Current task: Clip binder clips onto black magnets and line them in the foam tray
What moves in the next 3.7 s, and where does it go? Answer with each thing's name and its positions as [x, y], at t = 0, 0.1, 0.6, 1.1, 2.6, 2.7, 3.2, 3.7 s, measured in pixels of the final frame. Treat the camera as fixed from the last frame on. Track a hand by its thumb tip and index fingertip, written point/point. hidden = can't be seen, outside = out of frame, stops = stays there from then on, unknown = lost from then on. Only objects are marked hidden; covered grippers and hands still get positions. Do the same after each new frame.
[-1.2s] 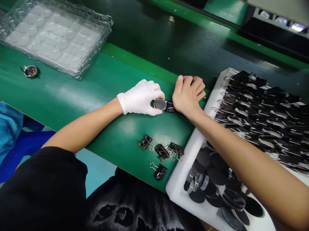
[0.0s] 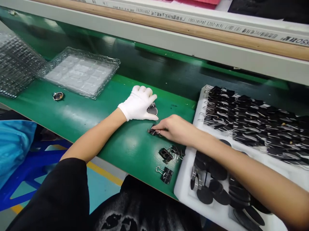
round metal case with black disc: [153, 112] [152, 111] [155, 112] [157, 117] [162, 107] [163, 110] [171, 120] outside
black binder clip: [152, 106] [150, 105] [149, 110] [150, 116] [157, 107] [157, 110] [165, 119] outside
black binder clip: [155, 132] [162, 126] [165, 117] [167, 118] [169, 106] [169, 109] [177, 121] outside
left hand: [156, 118]/[155, 98] [151, 118]/[157, 97] [152, 116]/[150, 108] [153, 121]/[149, 113] [160, 108]/[159, 110] [163, 106]/[161, 110] [168, 118]/[162, 121] [163, 103]/[158, 108]
right hand: [159, 131]/[151, 132] [166, 124]/[158, 126] [169, 98]/[163, 96] [166, 95]/[166, 94] [167, 95]/[164, 99] [167, 112]/[168, 106] [179, 125]/[178, 117] outside

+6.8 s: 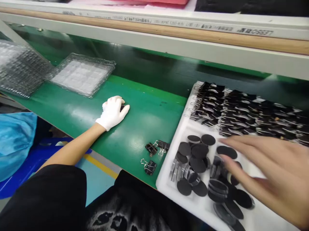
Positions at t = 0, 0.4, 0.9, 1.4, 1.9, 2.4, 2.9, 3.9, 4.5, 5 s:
round metal watch case: [122, 107] [126, 107] [133, 109] [134, 108] [134, 107] [134, 104] [136, 104] [138, 105] [137, 103] [134, 106]
black round magnet disc: [194, 139] [193, 137] [166, 116] [145, 110] [145, 109] [142, 105] [146, 109] [147, 108] [148, 105] [144, 109]
black binder clip: [151, 149] [151, 149] [151, 149] [151, 149] [150, 148] [157, 110] [157, 110] [155, 107] [143, 102] [138, 106]
black binder clip: [163, 146] [163, 146] [163, 146] [163, 146] [163, 146] [163, 146] [163, 146] [163, 146] [156, 117] [153, 114]
left hand: [127, 108]/[124, 103] [138, 112]/[138, 108] [143, 118]/[146, 101] [149, 118]/[146, 105] [147, 115]/[145, 107] [145, 111]/[140, 102] [144, 114]/[147, 106] [149, 114]/[147, 106] [143, 114]/[144, 94] [137, 110]/[140, 104]
right hand: [220, 155]/[214, 144] [190, 139]/[190, 137] [173, 115]/[170, 118] [147, 109]/[150, 109] [150, 145]/[156, 145] [158, 105]/[163, 111] [159, 86]/[161, 91] [162, 83]/[161, 90] [157, 120]/[156, 122] [156, 94]/[155, 92]

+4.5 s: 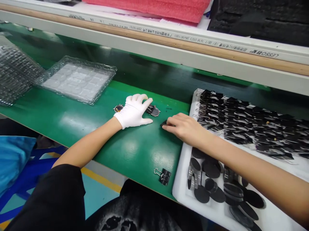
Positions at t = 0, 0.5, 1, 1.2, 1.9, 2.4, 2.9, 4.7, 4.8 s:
round metal watch case: [155, 112] [151, 116] [153, 117] [155, 117] [157, 118] [156, 113] [221, 127] hidden hidden
black round magnet disc: [155, 112] [151, 116] [153, 117] [155, 117] [157, 118] [156, 112] [221, 126] hidden hidden
black binder clip: [149, 109] [144, 113] [147, 114] [149, 114] [153, 115] [150, 113] [202, 125] hidden hidden
black binder clip: [165, 124] [161, 121] [160, 121] [162, 121] [162, 122] [163, 112] [231, 129] hidden hidden
round metal watch case: [118, 108] [118, 108] [118, 108] [118, 108] [118, 108] [118, 108] [118, 108] [120, 107] [127, 109]
left hand: [151, 121]/[151, 101] [144, 117]/[146, 111] [146, 117]/[150, 112] [147, 117]/[152, 112] [152, 118]/[157, 109] [151, 110]/[146, 117] [155, 113]/[154, 118] [126, 117]/[122, 102] [137, 117]/[137, 105]
right hand: [168, 127]/[166, 129] [164, 101]/[161, 99] [165, 99]/[164, 100] [167, 101]/[165, 101] [166, 103]/[164, 100] [160, 113]/[159, 108] [233, 134]/[227, 124] unknown

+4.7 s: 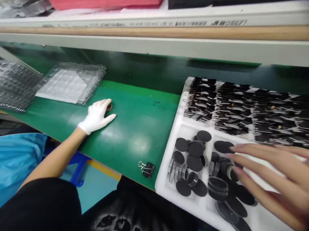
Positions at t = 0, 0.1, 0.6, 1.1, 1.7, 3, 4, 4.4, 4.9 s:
black binder clip: [148, 169] [148, 169] [148, 169] [148, 169] [148, 169] [148, 169] [152, 113] [152, 113] [150, 112]
round metal watch case: [109, 107] [116, 108] [151, 115] [150, 117] [150, 115] [144, 113] [150, 114] stops
black round magnet disc: hidden hidden hidden [184, 144] [149, 116] [142, 112] [148, 112] stops
left hand: [114, 115]/[111, 101] [124, 114]/[125, 103] [150, 122]/[152, 108] [149, 123]/[146, 114] [151, 123]/[143, 113] [144, 117]/[141, 110] [150, 117]/[148, 110] stops

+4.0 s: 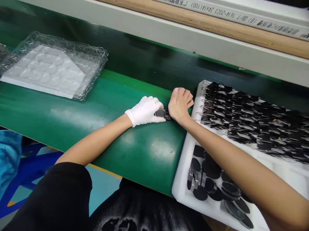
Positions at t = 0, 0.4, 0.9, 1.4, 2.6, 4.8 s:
left hand: [163, 119]/[159, 110] [165, 119]/[160, 110] [165, 119]/[159, 110] [162, 108]/[163, 109] [160, 118]/[163, 104] outside
right hand: [177, 88]/[173, 92] [178, 88]/[174, 92] [179, 90]/[176, 93] [179, 88]/[176, 93] [178, 82]/[174, 88] [267, 227]/outside

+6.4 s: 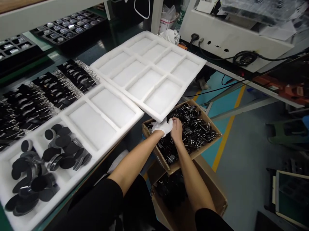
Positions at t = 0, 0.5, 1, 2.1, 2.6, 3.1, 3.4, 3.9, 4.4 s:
handful of black binder clips: [171, 127] [172, 127] [173, 127] [187, 128] [7, 109] outside outside outside outside
left hand: [171, 119]/[166, 119] [172, 119]/[169, 122] [173, 119]/[171, 120] [171, 113]/[182, 117] unknown
right hand: [174, 120]/[169, 118] [173, 124]/[171, 122] [173, 124]/[171, 122] [175, 129]/[171, 126] unknown

